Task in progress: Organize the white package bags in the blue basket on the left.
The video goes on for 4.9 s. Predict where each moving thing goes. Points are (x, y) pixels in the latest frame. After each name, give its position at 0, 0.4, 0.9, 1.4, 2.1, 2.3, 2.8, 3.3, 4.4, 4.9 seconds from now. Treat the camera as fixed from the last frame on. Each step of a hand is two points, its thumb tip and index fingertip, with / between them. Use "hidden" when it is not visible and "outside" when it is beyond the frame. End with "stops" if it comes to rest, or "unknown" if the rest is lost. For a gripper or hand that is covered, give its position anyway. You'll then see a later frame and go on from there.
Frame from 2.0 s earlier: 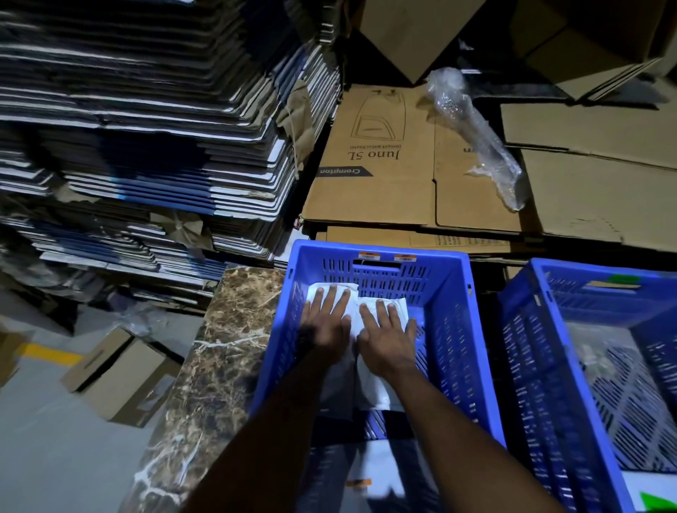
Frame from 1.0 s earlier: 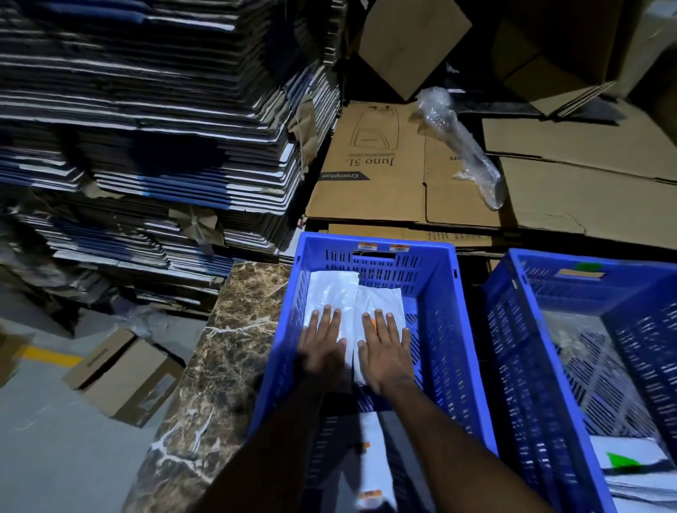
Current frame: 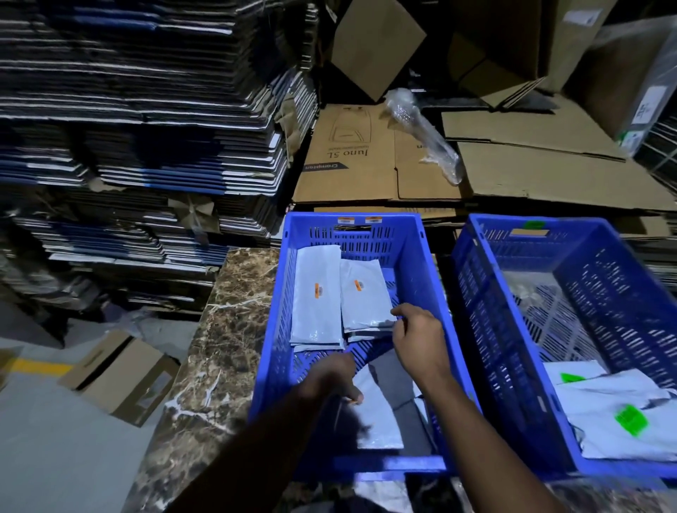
long white bag with orange label: (370, 393) (357, 375) (353, 298) (357, 282) (356, 286) (357, 303) (318, 286) stops
small white bag with orange label: (376, 434) (376, 434) (376, 434) (376, 434) (376, 434) (376, 434) (376, 434) (376, 434) (375, 417) (358, 299)
left hand: (355, 398)/(345, 380) (354, 356)/(350, 349) (336, 279)/(359, 284) unknown
right hand: (405, 321)/(396, 309) (415, 311)/(420, 295) (371, 288)/(370, 268) (357, 287)/(359, 261) (350, 279)/(352, 254) (358, 291)/(358, 269) (350, 272)/(347, 259) (347, 293)/(351, 275) (403, 313)/(396, 306) (378, 308)/(394, 273)

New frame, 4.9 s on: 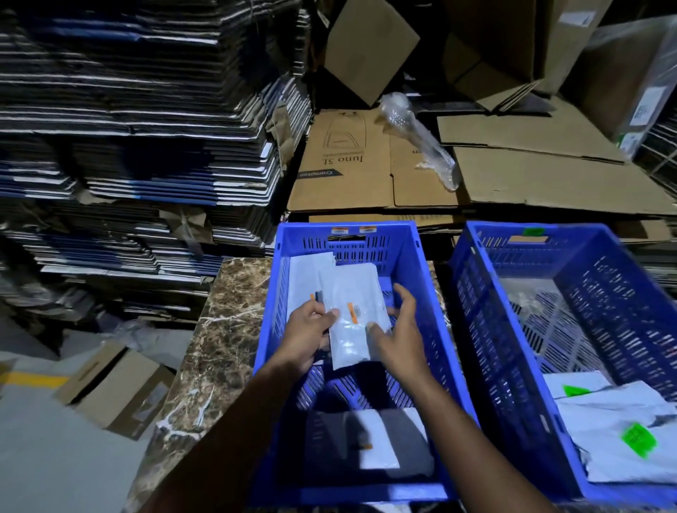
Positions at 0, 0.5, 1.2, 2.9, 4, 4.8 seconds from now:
small white bag with orange label: (353, 314) (357, 302) (360, 298) (360, 298) hidden hidden
small white bag with orange label: (367, 441) (367, 441) (367, 441) (377, 427) (357, 294) (359, 294)
left hand: (336, 312)/(327, 317) (316, 293)/(312, 278) (324, 286)/(321, 271) (362, 437)/(353, 412) (323, 297)/(317, 284) (326, 296)/(324, 283)
right hand: (373, 324)/(390, 287) (364, 296)/(365, 290) (341, 293)/(343, 273) (400, 338)/(387, 324) (361, 291)/(362, 283) (345, 295)/(346, 276)

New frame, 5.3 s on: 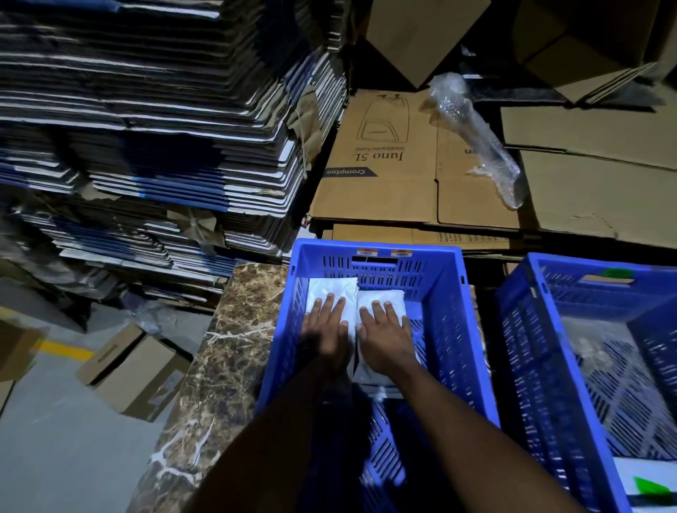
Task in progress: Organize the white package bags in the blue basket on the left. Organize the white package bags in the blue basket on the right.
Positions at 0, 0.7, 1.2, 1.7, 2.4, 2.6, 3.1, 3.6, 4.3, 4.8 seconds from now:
white bag with green label: outside outside outside outside outside outside outside outside outside (601, 387)
left hand: (343, 323)/(343, 306) (346, 312)/(346, 298) (343, 343)/(340, 325) (341, 330)/(334, 302) (376, 375)/(367, 335) (435, 434)/(424, 379) outside (653, 503)/(624, 437) (631, 436)/(615, 392) (589, 373)/(574, 323)
right hand: (362, 324)/(366, 305) (366, 319)/(370, 297) (367, 329)/(373, 303) (365, 334)/(373, 306) (421, 387)/(423, 341) (482, 427)/(477, 380) outside outside outside (654, 387)/(645, 371)

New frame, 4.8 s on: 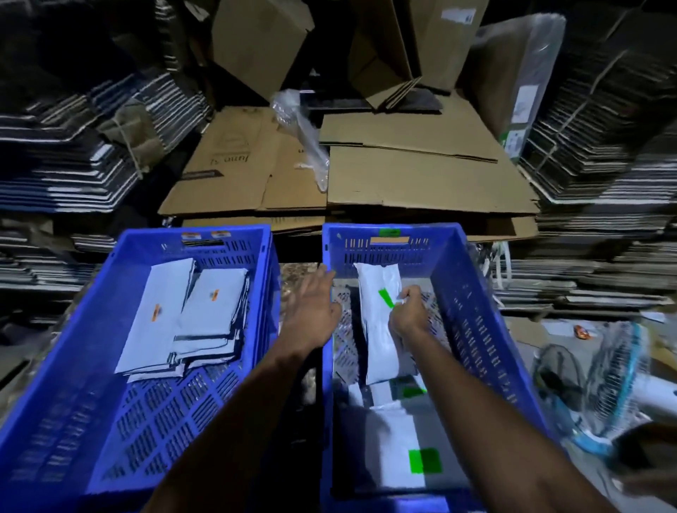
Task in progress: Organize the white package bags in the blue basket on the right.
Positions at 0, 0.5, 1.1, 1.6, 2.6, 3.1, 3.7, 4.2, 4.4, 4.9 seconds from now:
white bag with green label: (381, 320) (344, 311) (344, 317) stops
white bag with green label: (413, 450) (413, 450) (413, 450) (413, 450) (413, 450) (413, 450) (413, 450) (421, 447) (415, 405) (392, 320)
left hand: (336, 301)/(330, 266) (328, 298)/(320, 262) (336, 298)/(333, 271) (366, 315)/(352, 298) (370, 306)/(356, 291) (367, 320)/(351, 296) (372, 317)/(353, 294) (377, 313)/(379, 280) (374, 296)/(375, 266) (355, 309)/(353, 294)
right hand: (408, 311)/(401, 300) (343, 310)/(346, 294) (336, 312)/(337, 294) (397, 353)/(393, 346) (402, 342)/(396, 322) (407, 339)/(404, 341) (427, 358)/(422, 356) (418, 432)/(420, 417) (408, 372)/(427, 368) (401, 295)/(408, 295)

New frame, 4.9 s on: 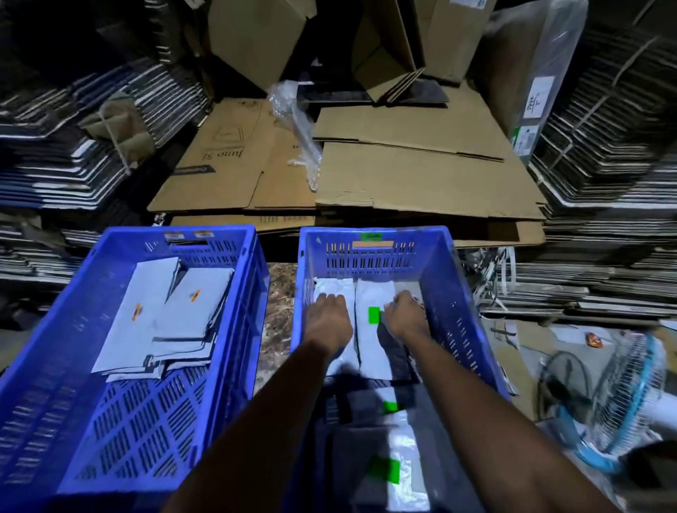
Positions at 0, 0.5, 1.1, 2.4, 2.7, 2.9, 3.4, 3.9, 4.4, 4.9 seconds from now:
white bag with green label: (386, 467) (386, 467) (386, 467) (386, 467) (386, 467) (386, 467) (380, 465) (369, 392) (351, 315) (318, 325)
left hand: (338, 317)/(338, 300) (343, 307)/(338, 299) (349, 299)/(341, 286) unknown
right hand: (388, 304)/(397, 303) (360, 313)/(366, 300) (361, 302)/(363, 295) unknown

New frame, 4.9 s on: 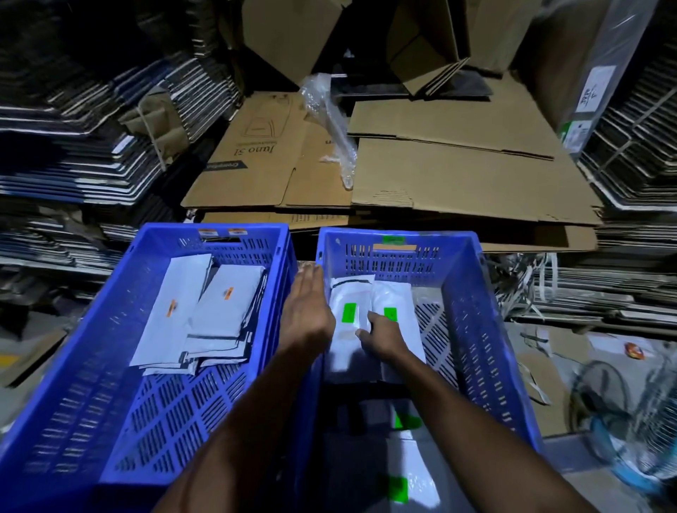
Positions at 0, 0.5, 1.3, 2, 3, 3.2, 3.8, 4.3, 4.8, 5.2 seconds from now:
white bag with green label: (391, 476) (391, 476) (391, 476) (391, 476) (391, 476) (391, 476) (404, 398) (399, 328) (404, 373) (405, 460)
left hand: (316, 297)/(312, 256) (316, 304)/(314, 273) (315, 307)/(315, 271) (316, 293)/(314, 271) (317, 297)/(315, 266) (319, 298)/(316, 270) (318, 300)/(317, 272) (318, 300)/(317, 270) (318, 298)/(319, 270) (332, 303)/(324, 267)
right hand: (358, 331)/(368, 317) (334, 321)/(338, 294) (335, 310)/(347, 284) (332, 340)/(334, 320) (393, 325)/(401, 313) (386, 409)/(393, 408) (418, 381)/(422, 381) (399, 317)/(412, 320) (414, 358)/(417, 355) (402, 435)/(394, 415)

